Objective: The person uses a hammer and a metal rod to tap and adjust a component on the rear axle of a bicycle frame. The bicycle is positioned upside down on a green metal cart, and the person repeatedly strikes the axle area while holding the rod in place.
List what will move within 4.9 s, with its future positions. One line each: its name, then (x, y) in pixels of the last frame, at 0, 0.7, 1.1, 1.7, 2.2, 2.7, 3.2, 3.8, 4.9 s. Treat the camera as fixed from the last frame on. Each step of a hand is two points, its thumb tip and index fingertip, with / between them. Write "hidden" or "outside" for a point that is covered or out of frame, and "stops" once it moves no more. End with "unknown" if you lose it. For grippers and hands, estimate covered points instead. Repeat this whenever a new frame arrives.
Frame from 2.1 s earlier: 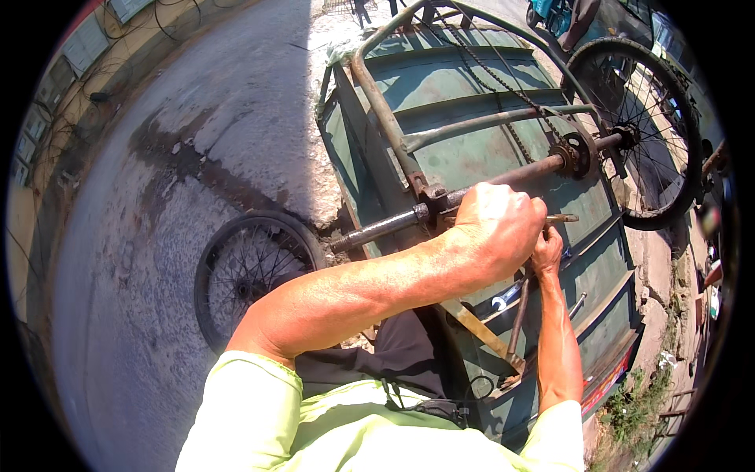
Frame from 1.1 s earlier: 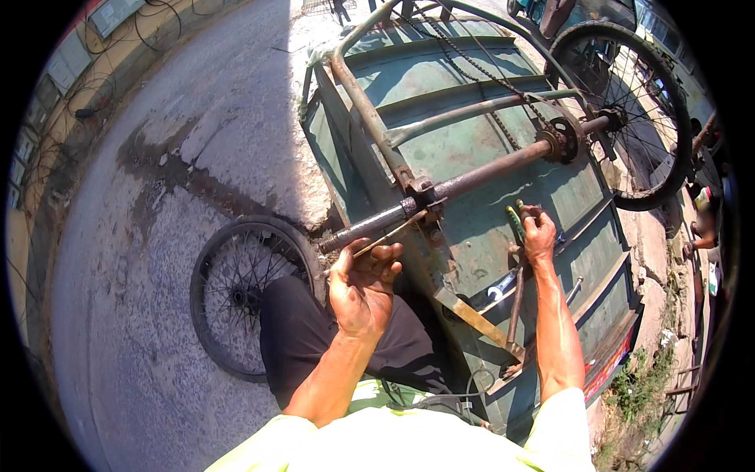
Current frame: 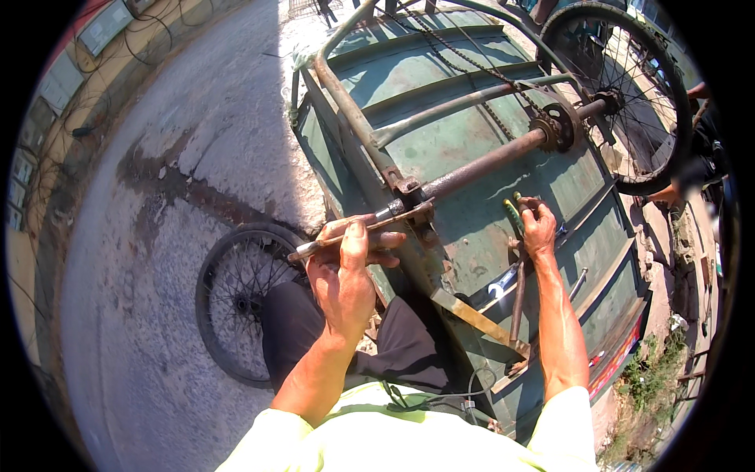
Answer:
large open-ended wrench: (363, 231) (488, 136) (359, 229) (413, 185) (497, 187) (473, 139) (360, 230) (358, 230) (360, 236)
left hand: (358, 223)/(371, 217) (501, 158)/(484, 158) (351, 226)/(365, 216) (435, 199)/(433, 189) (493, 191)/(482, 183) (497, 169)/(482, 161) (349, 233)/(358, 222) (347, 228)/(354, 223) (367, 235)/(372, 219)

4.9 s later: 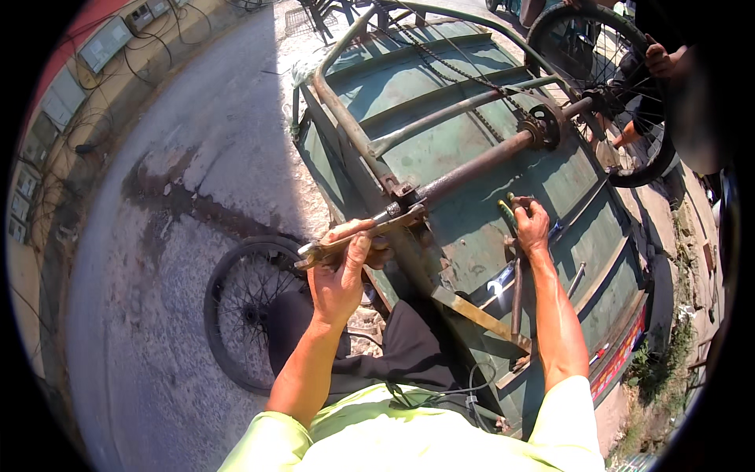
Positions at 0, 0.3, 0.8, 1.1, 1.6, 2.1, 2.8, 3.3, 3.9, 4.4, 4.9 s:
large open-ended wrench: (361, 236) (365, 239) (397, 195) (497, 205) (360, 218) (355, 234) (492, 174) (372, 204) (362, 242) (366, 223) (493, 188)
left hand: (367, 234)/(371, 220) (360, 245)/(366, 228) (423, 201)/(419, 191) (491, 211)/(483, 207) (365, 208)/(373, 207) (346, 228)/(361, 225) (483, 187)/(472, 186) (395, 202)/(402, 194) (357, 246)/(367, 229) (379, 217)/(383, 209) (484, 197)/(472, 190)

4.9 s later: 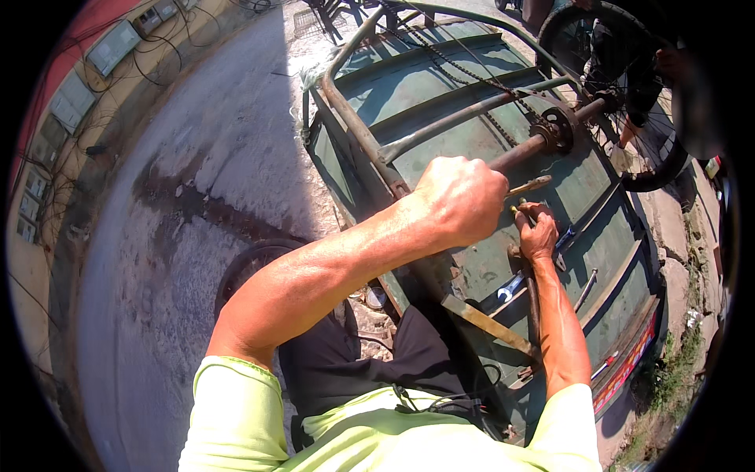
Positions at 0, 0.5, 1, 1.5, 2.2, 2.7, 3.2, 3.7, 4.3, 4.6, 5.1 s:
large open-ended wrench: (501, 196) (495, 208) (362, 240) (373, 246) (513, 160) (366, 247) (377, 228) (490, 173) (511, 179) (361, 222) (370, 258)
left hand: (492, 206)/(480, 198) (483, 227)/(481, 214) (371, 240)/(378, 225) (380, 252)/(387, 236) (511, 185)/(498, 179) (373, 247)/(379, 230) (390, 234)/(400, 218) (483, 191)/(470, 182) (510, 196)/(496, 194) (369, 216)/(377, 204) (364, 273)/(367, 248)
right hand: (519, 213)/(521, 209) (521, 213)/(523, 208) (534, 202)/(527, 197) (533, 203)/(526, 199) (531, 205)/(526, 201) stops

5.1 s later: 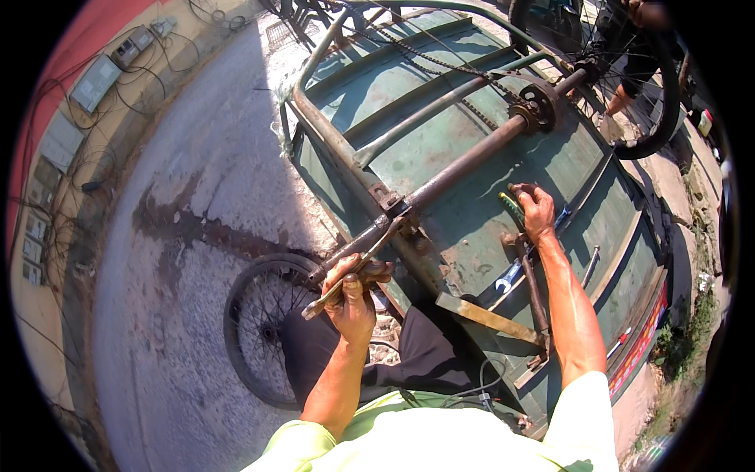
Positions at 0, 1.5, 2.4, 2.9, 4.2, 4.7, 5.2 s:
large open-ended wrench: (356, 265) (354, 259) (414, 183) (371, 209) (493, 142) (364, 211) (379, 200)
left hand: (351, 281)/(353, 255) (357, 269)/(360, 246) (433, 199)/(431, 188) (386, 219)/(391, 205) (487, 166)/(472, 162) (381, 219)/(384, 206) (393, 205)/(393, 198)

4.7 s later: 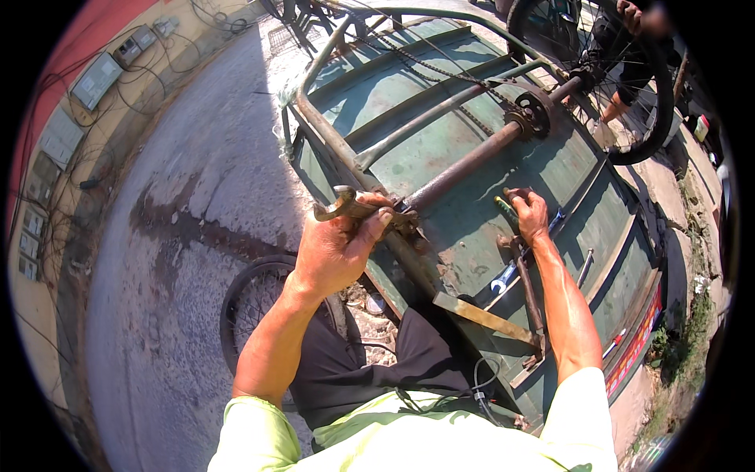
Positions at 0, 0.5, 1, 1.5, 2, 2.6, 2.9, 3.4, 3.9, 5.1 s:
large open-ended wrench: (366, 210) (381, 199) (453, 170) (479, 144) (345, 247) (351, 250) (354, 251) (385, 202) (461, 164) (357, 256)
left hand: (382, 218)/(385, 206) (394, 205)/(394, 198) (440, 196)/(428, 190) (481, 174)/(464, 169) (349, 248)/(356, 232) (358, 247)/(363, 234) (354, 250)/(359, 236) (413, 206)/(405, 203) (458, 188)/(451, 180) (351, 256)/(361, 243)

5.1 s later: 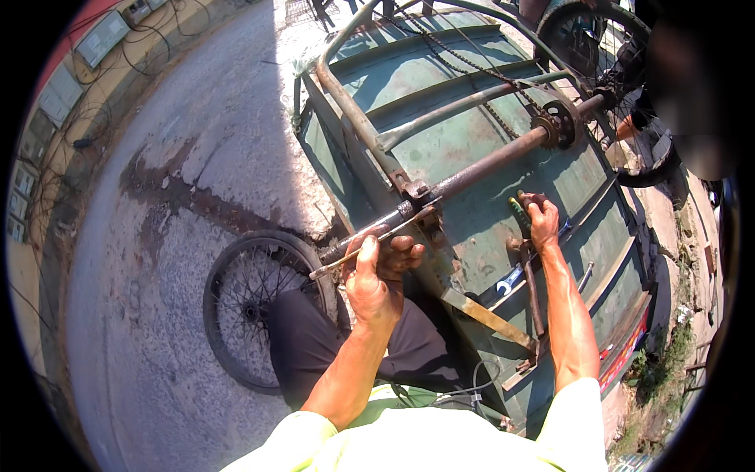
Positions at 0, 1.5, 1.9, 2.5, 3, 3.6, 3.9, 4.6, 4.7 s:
large open-ended wrench: (374, 242) (373, 219) (372, 239) (378, 235) (442, 211) (367, 223) (369, 242) (391, 246) (391, 244)
left hand: (367, 241)/(379, 228) (399, 216)/(405, 206) (369, 237)/(381, 228) (372, 229)/(381, 225) (459, 204)/(450, 202) (389, 219)/(394, 210) (363, 240)/(375, 232) (373, 249)/(391, 235) (375, 246)/(392, 234)

